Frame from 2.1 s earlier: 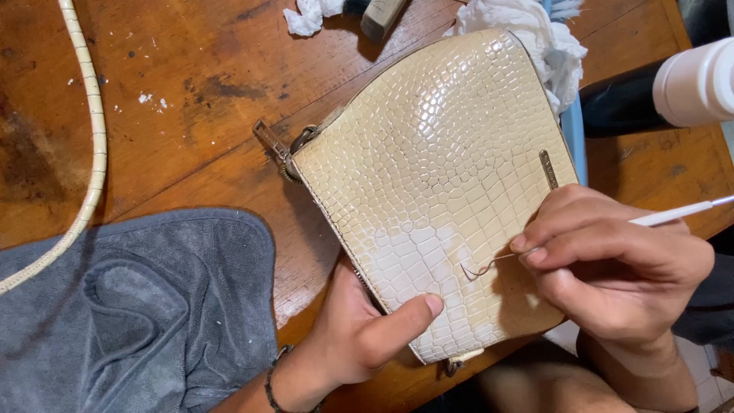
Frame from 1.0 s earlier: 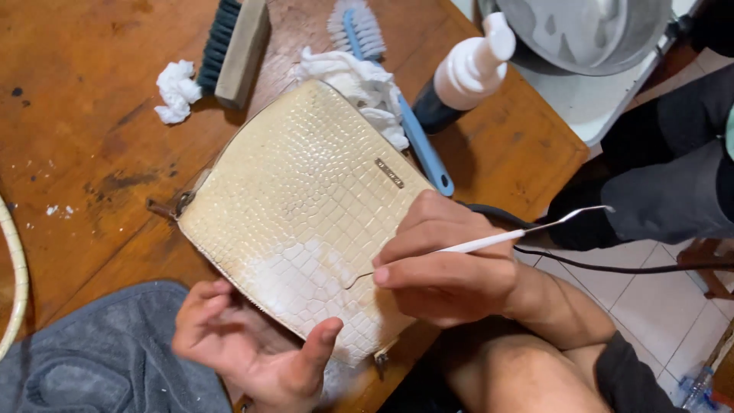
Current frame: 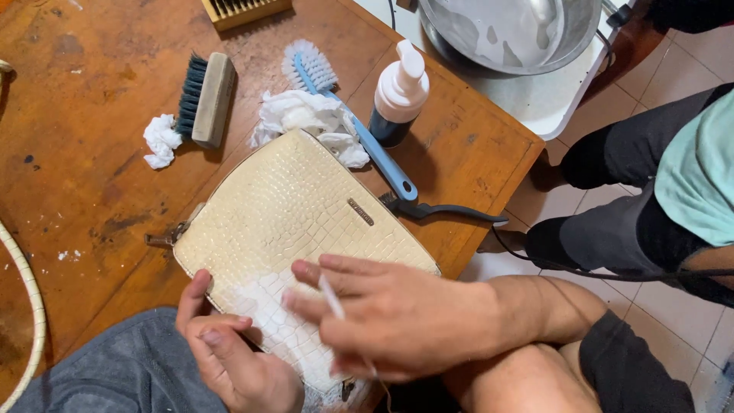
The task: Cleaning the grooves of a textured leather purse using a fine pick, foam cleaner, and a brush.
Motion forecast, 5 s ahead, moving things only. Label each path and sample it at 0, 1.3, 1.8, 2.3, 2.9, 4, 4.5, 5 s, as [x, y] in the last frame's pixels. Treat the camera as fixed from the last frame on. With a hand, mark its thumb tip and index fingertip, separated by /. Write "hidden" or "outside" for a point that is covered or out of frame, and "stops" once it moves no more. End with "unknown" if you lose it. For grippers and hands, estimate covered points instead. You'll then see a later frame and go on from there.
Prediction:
cream crocodile-textured purse: [300, 250] [301, 240] hidden hidden [296, 242] [293, 235] stops
white-handled metal pick: [346, 325] [375, 222] [378, 228] [390, 229] [383, 213] [395, 219] [388, 218] [384, 220]
left hand: [207, 328]/[249, 330] [266, 304]/[270, 273] unknown
right hand: [333, 367]/[347, 332] [360, 301]/[334, 223] [349, 266]/[328, 272] [327, 276]/[318, 266] [331, 258]/[329, 247] [358, 262]/[361, 245] [346, 265]/[353, 250] [342, 267]/[349, 253]

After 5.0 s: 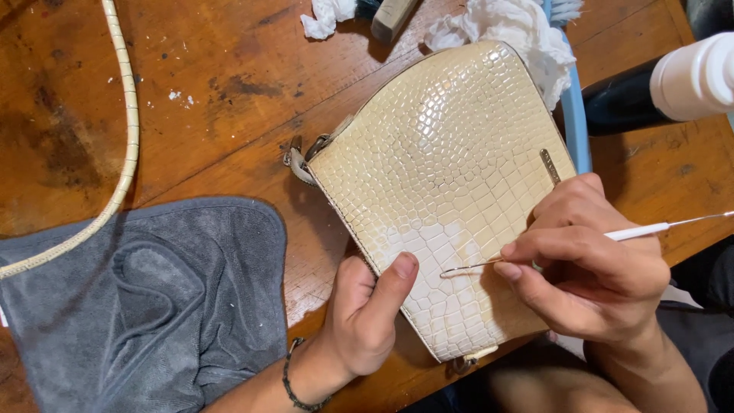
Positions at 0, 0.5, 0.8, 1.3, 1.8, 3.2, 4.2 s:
left hand: [412, 260]/[382, 309] [412, 259]/[380, 308] [412, 259]/[380, 309] [412, 259]/[379, 311] [411, 259]/[377, 311] [411, 259]/[376, 313] [423, 286]/[417, 304]

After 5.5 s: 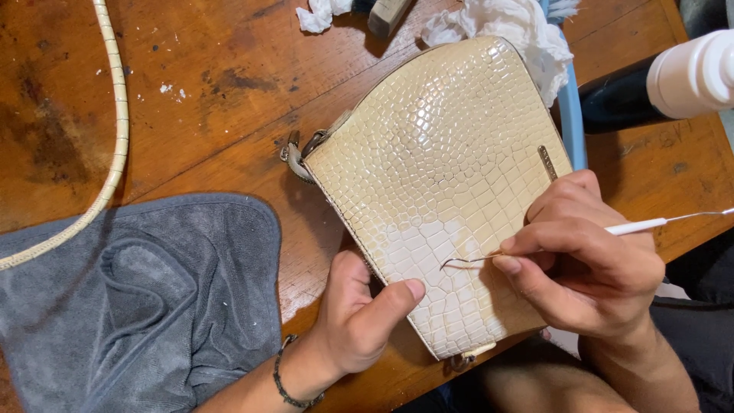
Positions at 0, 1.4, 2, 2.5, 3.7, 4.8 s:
white-handled metal pick: [594, 234] [594, 241] [593, 241] [592, 241] [591, 241] [615, 241]
left hand: [418, 282]/[407, 301] [416, 281]/[422, 286] [418, 280]/[415, 296] [417, 280]/[413, 298] [417, 280]/[406, 303] [434, 288]/[415, 311]
right hand: [495, 261]/[511, 248] [510, 272]/[512, 256] [511, 276]/[511, 256] [509, 274]/[509, 257] [507, 275]/[509, 257] [543, 282]/[549, 266]

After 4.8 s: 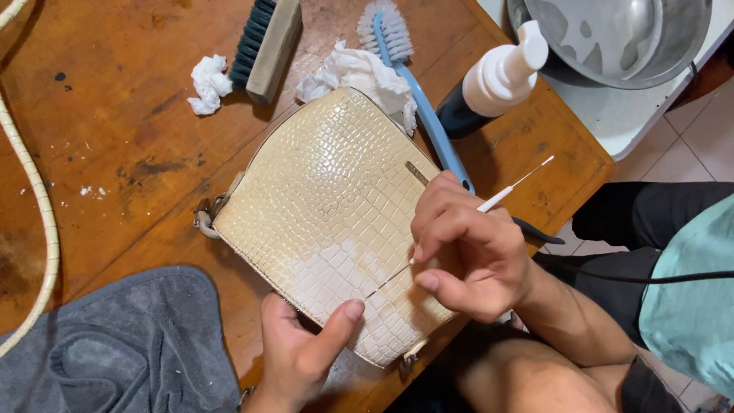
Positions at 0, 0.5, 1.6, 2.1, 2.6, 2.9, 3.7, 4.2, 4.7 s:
white-handled metal pick: [461, 225] [488, 257] [479, 258] [475, 256] [473, 260] stops
left hand: [355, 303]/[347, 328] [353, 282]/[340, 328] [343, 301]/[334, 327] [338, 297]/[309, 340] [338, 298]/[313, 340] [338, 298]/[314, 341] [336, 297]/[321, 331] stops
right hand: [416, 273]/[422, 259] [412, 278]/[465, 268] [420, 263]/[460, 266] [410, 258]/[458, 267] [414, 262]/[451, 272] [410, 261]/[453, 274] stops

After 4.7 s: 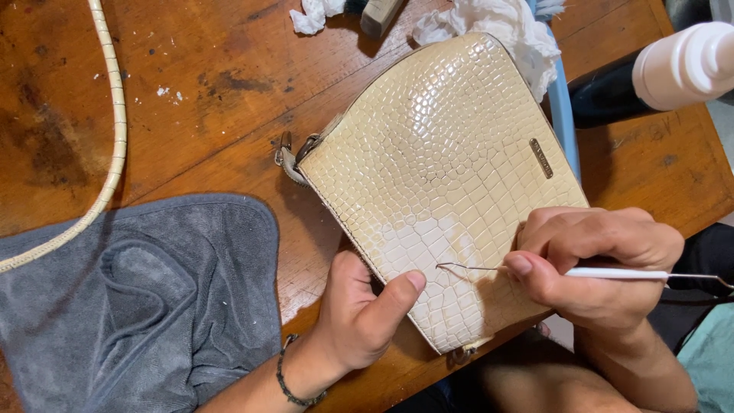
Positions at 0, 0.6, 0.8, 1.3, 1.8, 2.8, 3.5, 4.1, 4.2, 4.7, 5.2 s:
cream crocodile-textured purse: [440, 189] [442, 194] [442, 209] [423, 229] [436, 232] [436, 232] [436, 232] [436, 232] [436, 232] [436, 232] [428, 225]
white-handled metal pick: [588, 272] [577, 280] [546, 322] [516, 298] [559, 324] [560, 312] [558, 312] [560, 314] [561, 315] [573, 302] [575, 317]
left hand: [418, 273]/[386, 304] [406, 279]/[382, 300] [375, 257]/[346, 277] [330, 294]/[354, 311] outside outside outside outside outside [323, 338]/[310, 321] [379, 286]/[371, 281]
right hand: [505, 256]/[565, 281] [520, 267]/[555, 255] [513, 299]/[502, 266] [477, 279]/[458, 245] [519, 294]/[505, 265] [508, 295]/[509, 257] [507, 296]/[507, 257] [509, 299]/[507, 259] [508, 299]/[509, 258] [515, 269]/[522, 242] [527, 273]/[526, 235]

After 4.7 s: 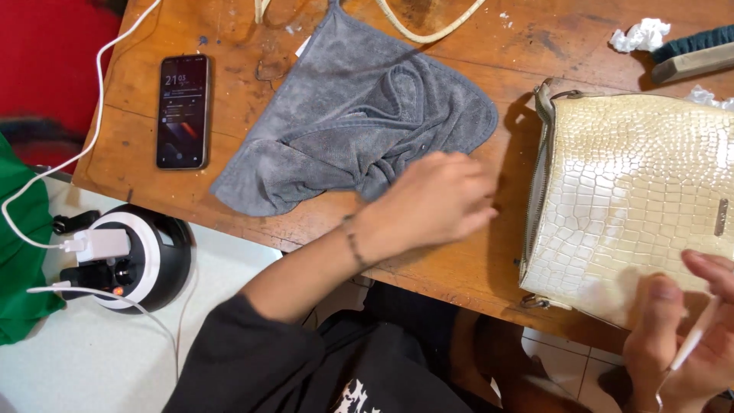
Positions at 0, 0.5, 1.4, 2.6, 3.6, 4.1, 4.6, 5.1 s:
cream crocodile-textured purse: [638, 206] [636, 195] [607, 196] [617, 196] stops
white-handled metal pick: [700, 326] [702, 329] [702, 304] [692, 314] stops
left hand: [495, 209]/[483, 200] [551, 214]/[555, 203] [526, 242]/[563, 239] [525, 209]/[564, 226] stops
right hand: [666, 275]/[692, 259] [689, 272]/[706, 252] [669, 265]/[688, 251] [621, 274]/[653, 296] stops

